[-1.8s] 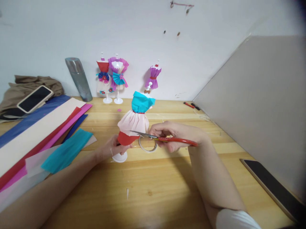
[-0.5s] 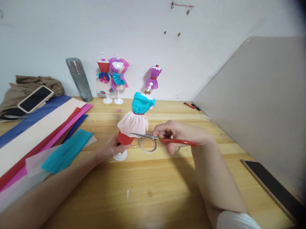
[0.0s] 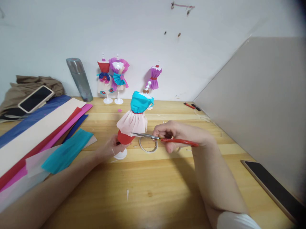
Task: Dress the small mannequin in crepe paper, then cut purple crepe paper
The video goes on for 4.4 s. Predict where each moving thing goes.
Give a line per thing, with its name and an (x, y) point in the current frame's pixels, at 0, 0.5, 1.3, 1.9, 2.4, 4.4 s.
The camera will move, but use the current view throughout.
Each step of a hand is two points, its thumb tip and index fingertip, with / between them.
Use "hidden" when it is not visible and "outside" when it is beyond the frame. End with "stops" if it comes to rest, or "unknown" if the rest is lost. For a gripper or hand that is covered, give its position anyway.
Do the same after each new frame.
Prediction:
small mannequin in teal, pink and red paper dress: (133, 122) (133, 121) (131, 118) (121, 113) (115, 110) (132, 120)
red-handled scissors: (164, 139) (161, 141) (164, 142) (157, 139) (157, 134) (162, 138)
left hand: (130, 144)/(129, 145) (130, 142)/(125, 147) (128, 142)/(123, 146) (122, 135)/(119, 141) (118, 131)/(117, 137) (126, 143)/(121, 148)
right hand: (164, 156)/(160, 144) (157, 163)/(155, 143) (159, 162)/(158, 143) (150, 149)/(155, 140) (147, 141)/(152, 136) (159, 153)/(157, 143)

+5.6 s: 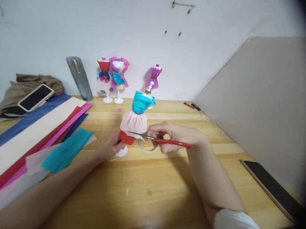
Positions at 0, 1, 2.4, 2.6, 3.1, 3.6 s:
left hand: (126, 144)/(122, 147) (126, 142)/(122, 145) (125, 141)/(121, 145) (124, 140)/(121, 145) (124, 140)/(123, 144) (124, 138)/(122, 143)
right hand: (159, 157)/(155, 144) (156, 156)/(155, 142) (154, 153)/(155, 142) (154, 153)/(155, 142) (156, 157)/(157, 142) (159, 158)/(158, 143)

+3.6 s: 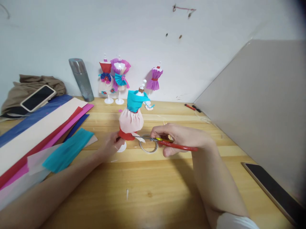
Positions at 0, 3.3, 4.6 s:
right hand: (160, 159)/(158, 144) (153, 157)/(152, 146) (155, 160)/(156, 144)

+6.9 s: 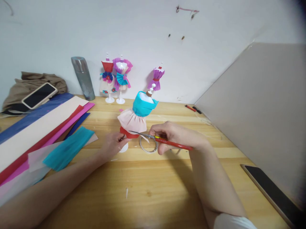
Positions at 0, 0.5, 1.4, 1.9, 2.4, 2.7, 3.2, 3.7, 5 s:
left hand: (129, 138)/(119, 144) (131, 138)/(124, 145) (133, 147)/(129, 151) (133, 150)/(129, 154) stops
right hand: (152, 153)/(156, 143) (152, 154)/(157, 142) (160, 154)/(161, 142) (166, 156)/(161, 142) (167, 157)/(162, 142) (168, 157)/(162, 142) (166, 156)/(160, 142) (165, 154)/(162, 143) (168, 157)/(163, 142)

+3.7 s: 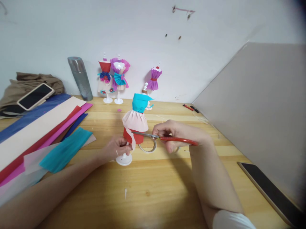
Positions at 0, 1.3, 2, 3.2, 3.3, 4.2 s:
left hand: (132, 151)/(128, 153) (131, 151)/(127, 154) (130, 150)/(127, 155) (132, 150)/(127, 155) (132, 151)/(127, 154) (128, 143)/(125, 148)
right hand: (162, 154)/(160, 143) (165, 156)/(161, 141) (169, 156)/(161, 141) (167, 155)/(161, 142) (167, 155)/(161, 142) (169, 157)/(164, 143)

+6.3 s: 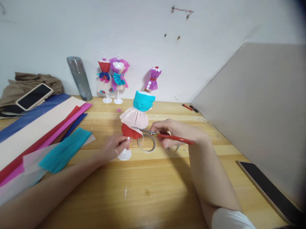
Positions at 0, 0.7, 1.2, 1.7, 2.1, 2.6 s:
right hand: (159, 149)/(159, 139) (158, 150)/(159, 139) (158, 151)/(160, 139) (157, 150)/(159, 140) (153, 151)/(155, 140) (152, 149)/(157, 139)

